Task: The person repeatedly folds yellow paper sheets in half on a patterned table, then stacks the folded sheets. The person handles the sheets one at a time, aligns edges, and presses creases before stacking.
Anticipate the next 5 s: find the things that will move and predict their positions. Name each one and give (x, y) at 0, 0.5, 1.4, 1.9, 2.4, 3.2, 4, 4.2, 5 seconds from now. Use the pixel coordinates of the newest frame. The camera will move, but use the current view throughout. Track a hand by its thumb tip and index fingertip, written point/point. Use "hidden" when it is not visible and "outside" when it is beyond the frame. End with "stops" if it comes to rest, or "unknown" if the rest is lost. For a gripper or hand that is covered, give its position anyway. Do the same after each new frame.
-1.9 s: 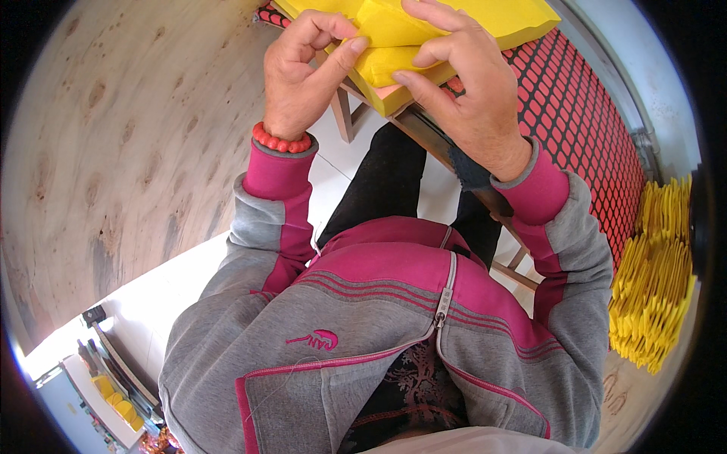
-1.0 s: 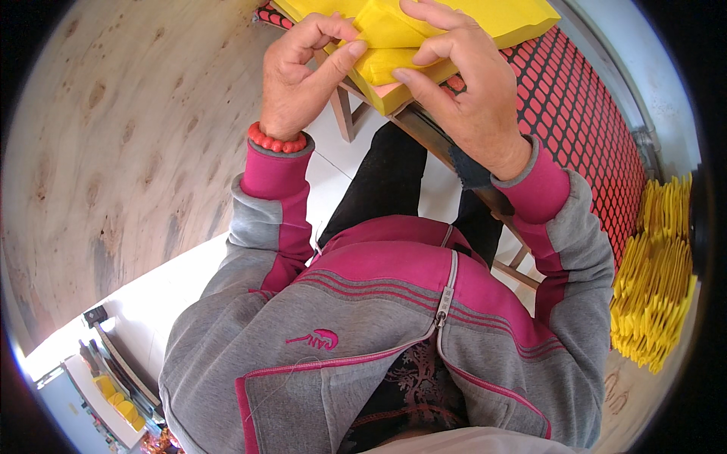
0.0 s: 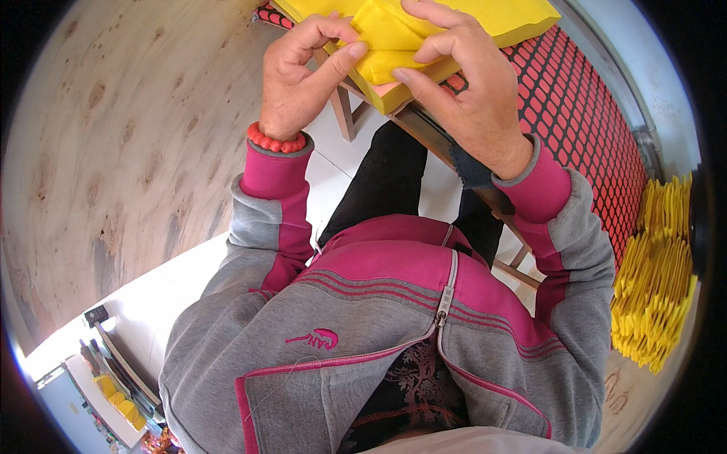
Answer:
bunch of yellow paper sheets: (409, 17) (409, 17) (410, 14) (404, 22) (389, 41) (420, 2) outside stops
left hand: (351, 52)/(351, 42) (337, 53)/(346, 43) (350, 69)/(359, 52) (347, 54)/(346, 39) (328, 26)/(322, 20) (356, 37)/(348, 33) (362, 54)/(357, 51) (364, 58)/(356, 47) (366, 54)/(357, 43)
right hand: (407, 72)/(423, 55) (407, 75)/(417, 61) (405, 72)/(420, 58) (422, 49)/(445, 35) (451, 192)/(455, 182) (458, 212)/(462, 197) (419, 56)/(428, 44) (414, 52)/(423, 43) (415, 54)/(424, 39)

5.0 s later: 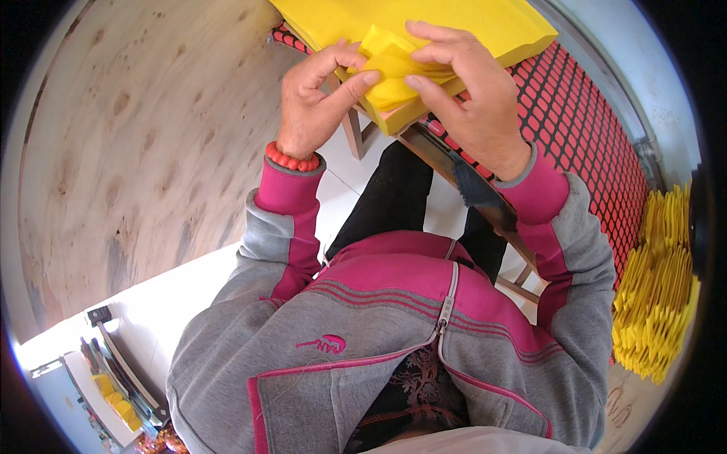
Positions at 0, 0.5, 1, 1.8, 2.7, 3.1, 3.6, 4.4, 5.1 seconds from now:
bunch of yellow paper sheets: (403, 20) (406, 26) (405, 31) (406, 29) (408, 30) (408, 31) (405, 28) (407, 32) (379, 85)
left hand: (371, 79)/(363, 69) (358, 70)/(358, 64) (363, 71)/(360, 65) (363, 86)/(367, 77) (366, 78)/(363, 73) (356, 70)/(356, 61) (346, 79)/(367, 69) (355, 81)/(368, 72) (337, 51)/(330, 42)
right hand: (415, 80)/(423, 66) (406, 99)/(412, 87) (410, 93)/(424, 75) (406, 95)/(415, 84) (407, 97)/(417, 83) (409, 95)/(417, 82) (407, 93)/(420, 85) (408, 89)/(417, 77) (474, 202)/(478, 190)

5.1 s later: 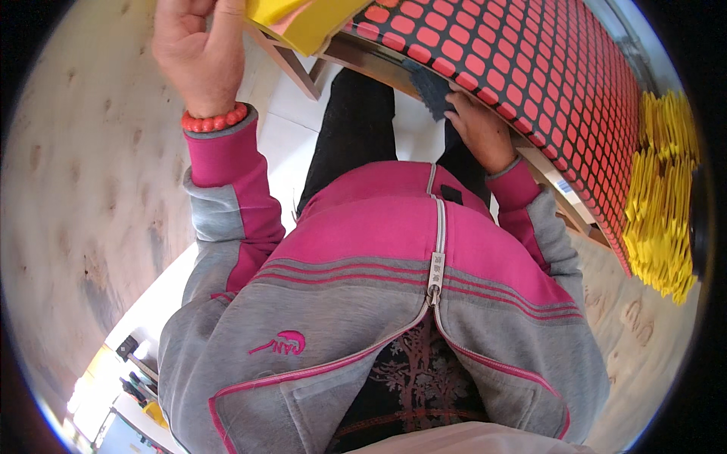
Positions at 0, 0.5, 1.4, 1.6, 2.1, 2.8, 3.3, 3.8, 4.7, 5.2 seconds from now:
bunch of yellow paper sheets: (284, 7) outside outside outside outside outside outside outside outside outside
left hand: outside (240, 6)/outside (247, 10)/outside (249, 21)/(265, 2) (239, 10)/outside (261, 3)/outside (259, 12)/(258, 0) outside (257, 15)/(258, 1) (270, 6)/outside
right hand: (446, 113)/(447, 99) (453, 112)/(454, 102) (317, 5)/outside (308, 6)/outside outside (309, 3)/outside outside (309, 10)/outside outside outside

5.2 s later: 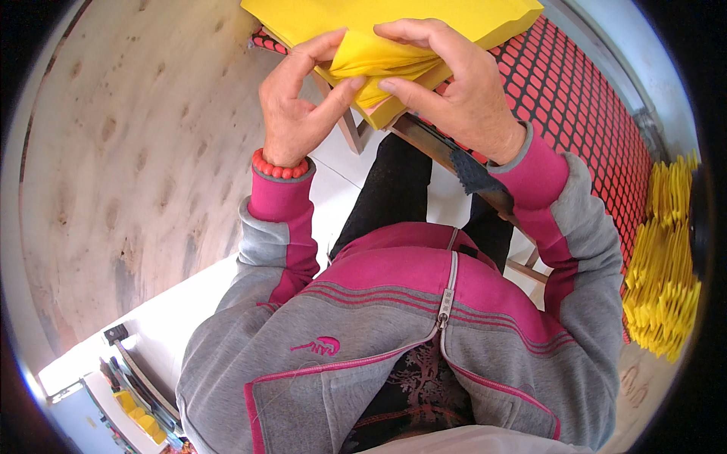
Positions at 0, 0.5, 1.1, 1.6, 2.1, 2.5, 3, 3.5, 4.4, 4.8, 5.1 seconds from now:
bunch of yellow paper sheets: (389, 14) (394, 1) outside outside (488, 42) (571, 156) (562, 145) (560, 149) (570, 160) (572, 155) (579, 158)
left hand: (356, 79)/(342, 33) (359, 78)/(349, 37) (333, 63)/(353, 42) outside (499, 112)/(555, 105) (570, 267)/(575, 254) (563, 111)/(565, 83) (566, 127)/(568, 87) (566, 155)/(578, 115) stops
right hand: (388, 79)/(393, 40) (391, 58)/(392, 43) (388, 61)/(392, 40) (433, 62)/(412, 64) (563, 22)/(540, 17) (610, 147)/(603, 140) (614, 129)/(606, 127) (615, 121)/(615, 125) (608, 124)/(614, 123) (624, 145)/(621, 146) (620, 145)/(627, 145)

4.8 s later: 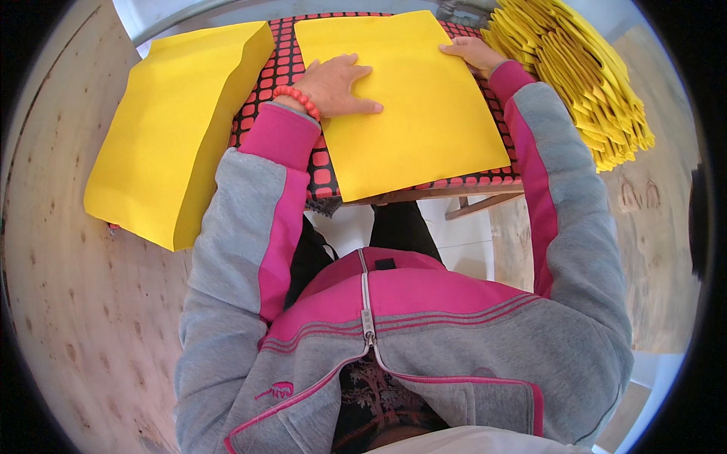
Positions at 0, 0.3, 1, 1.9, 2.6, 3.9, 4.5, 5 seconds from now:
bunch of yellow paper sheets: (398, 102) (403, 99) (415, 94) (418, 92) (421, 94) (387, 69) (402, 112) (406, 113)
left hand: (377, 112)/(364, 69) (381, 114)/(367, 71) (380, 110)/(362, 69) (374, 97)/(351, 68) (369, 87)/(348, 65) (338, 72)/(322, 37) (378, 147)/(382, 138) (330, 164)/(348, 147)
right hand: (439, 46)/(439, 49) (435, 50)/(441, 44) (446, 50)/(454, 50) (453, 31)/(451, 42) (449, 35)/(455, 37) (452, 59)/(446, 56) (447, 144)/(431, 145) (455, 185)/(455, 160)

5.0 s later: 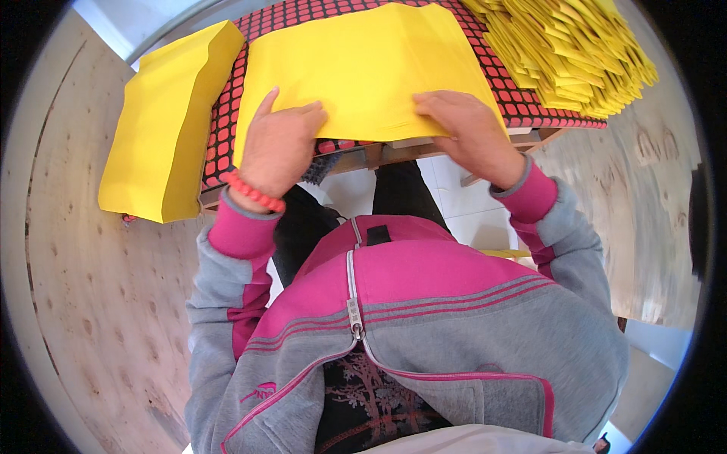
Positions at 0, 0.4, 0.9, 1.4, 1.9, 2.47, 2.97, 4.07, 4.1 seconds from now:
bunch of yellow paper sheets: (363, 70) (366, 59) (359, 54) (361, 60) (363, 58) (364, 60) (352, 59) stops
left hand: (301, 131)/(317, 113) (255, 120)/(259, 112) (254, 86)/(251, 88) (252, 92)/(245, 98) (250, 94)/(246, 99) (250, 92)/(246, 95) (247, 97)/(237, 97) (391, 128)/(382, 81) (390, 128)/(381, 82)
right hand: (431, 135)/(423, 107) (479, 93)/(471, 84) (467, 60)/(477, 65) (460, 58)/(468, 41) (467, 70)/(475, 48) (468, 74)/(476, 51) (472, 75)/(477, 51) (448, 71)/(452, 43) (428, 78)/(431, 47)

